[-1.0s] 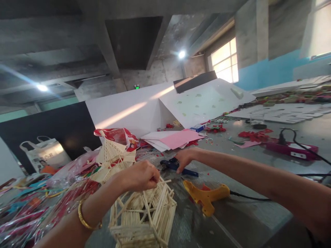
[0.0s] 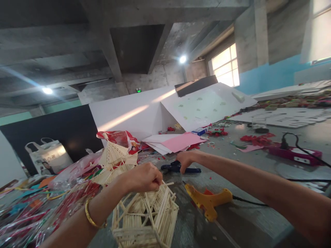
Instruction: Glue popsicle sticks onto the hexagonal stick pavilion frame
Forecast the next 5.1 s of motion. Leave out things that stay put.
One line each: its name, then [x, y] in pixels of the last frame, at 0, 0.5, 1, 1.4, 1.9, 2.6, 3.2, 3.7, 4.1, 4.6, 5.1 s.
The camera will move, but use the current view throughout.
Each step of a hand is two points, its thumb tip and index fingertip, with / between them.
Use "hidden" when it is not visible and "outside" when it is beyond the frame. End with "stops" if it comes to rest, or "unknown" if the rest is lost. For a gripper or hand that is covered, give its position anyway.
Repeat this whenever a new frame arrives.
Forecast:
blue-handled cutting pliers: [178, 168] [178, 166] [187, 158] [209, 163] [223, 175] [216, 171] [209, 164] [203, 155] [196, 146] [179, 143] [178, 160]
thin wooden stick: [167, 185] [167, 185] [167, 185] [167, 163] [172, 155] [168, 152] [166, 149] [164, 143] [162, 139] [157, 139] [164, 170]
left hand: [155, 185]/[160, 191] [154, 184]/[159, 192] [154, 186]/[158, 193] [160, 171]/[160, 174] [168, 162]/[168, 164] [165, 159]/[164, 162] [162, 155]/[163, 157] [161, 148]/[162, 152] [161, 142]/[161, 146] [155, 142]/[156, 145] [158, 171]/[160, 173]
right hand: [182, 175]/[182, 167] [181, 172]/[182, 166] [187, 161]/[192, 163] [209, 167]/[203, 167] [218, 187]/[210, 181] [211, 182]/[211, 181] [207, 176]/[207, 176] [197, 166]/[199, 166] [182, 153]/[195, 159] [172, 150]/[184, 156] [178, 164]/[186, 166]

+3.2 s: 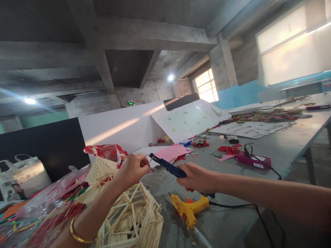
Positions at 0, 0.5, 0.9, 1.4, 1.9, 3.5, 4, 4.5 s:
blue-handled cutting pliers: [176, 171] [173, 164] [169, 158] [160, 155] [162, 171] stops
thin wooden stick: [150, 161] [149, 156] [147, 152] [144, 152] [148, 181] [145, 196] [144, 196] [140, 191]
left hand: [147, 167]/[147, 169] [146, 161]/[147, 164] [146, 155]/[147, 158] [142, 155]/[143, 158] [144, 182]/[146, 184] [139, 197]/[142, 202] [140, 197]/[144, 201] [138, 191]/[137, 199]
right hand: [182, 182]/[182, 183] [175, 175]/[177, 175] [163, 164]/[174, 169] [156, 162]/[167, 166] [163, 175]/[171, 176] unknown

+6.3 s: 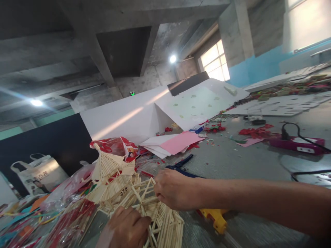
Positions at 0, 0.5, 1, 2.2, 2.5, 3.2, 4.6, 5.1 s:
thin wooden stick: [147, 200] [147, 201] [147, 203] [148, 202] [150, 201] [150, 199] [149, 201] [154, 201]
right hand: [161, 198]/[163, 198] [162, 197]/[164, 198] [161, 197]/[163, 199] [164, 194]/[166, 197] [165, 189]/[166, 193] [164, 192]/[166, 194] [162, 190]/[164, 192] [163, 194]/[164, 197]

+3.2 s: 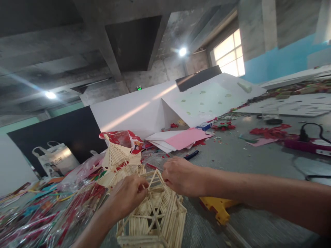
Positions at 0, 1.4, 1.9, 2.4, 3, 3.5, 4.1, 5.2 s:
left hand: [143, 189]/[147, 192] [148, 182]/[151, 184] [154, 187]/[157, 190] [152, 187]/[154, 192] [150, 187]/[153, 194] [151, 186]/[154, 193] [155, 186]/[155, 192] [155, 187]/[155, 193]
right hand: [169, 182]/[172, 184] [168, 181]/[169, 182] [169, 184]/[169, 187] [178, 177]/[177, 184] [177, 185]/[178, 190] [178, 194]/[181, 193] [178, 192]/[181, 193] [192, 165]/[195, 169]

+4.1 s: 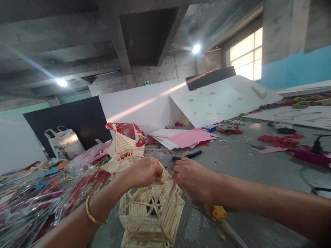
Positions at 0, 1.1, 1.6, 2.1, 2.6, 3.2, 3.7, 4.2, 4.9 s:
blue-handled cutting pliers: [187, 157] [187, 157] [193, 164] [197, 157] [222, 157] [214, 156] [189, 142] [191, 157] [189, 163]
thin wooden stick: [163, 181] [162, 182] [164, 180] [165, 152] [177, 146] [177, 146] [167, 137] [170, 176] [166, 181]
left hand: [158, 177]/[157, 183] [157, 178]/[158, 183] [161, 176]/[160, 181] [163, 158]/[160, 163] [175, 151]/[173, 153] [173, 152]/[173, 154] [165, 139]/[166, 142] [162, 176]/[168, 182] [161, 181]/[166, 187]
right hand: [179, 185]/[182, 187] [195, 163]/[197, 167] [189, 168]/[188, 156] [197, 163]/[198, 163] [214, 170]/[210, 167] [209, 166]/[210, 168] [184, 150]/[193, 153] [191, 166]/[195, 163] [186, 170]/[194, 165]

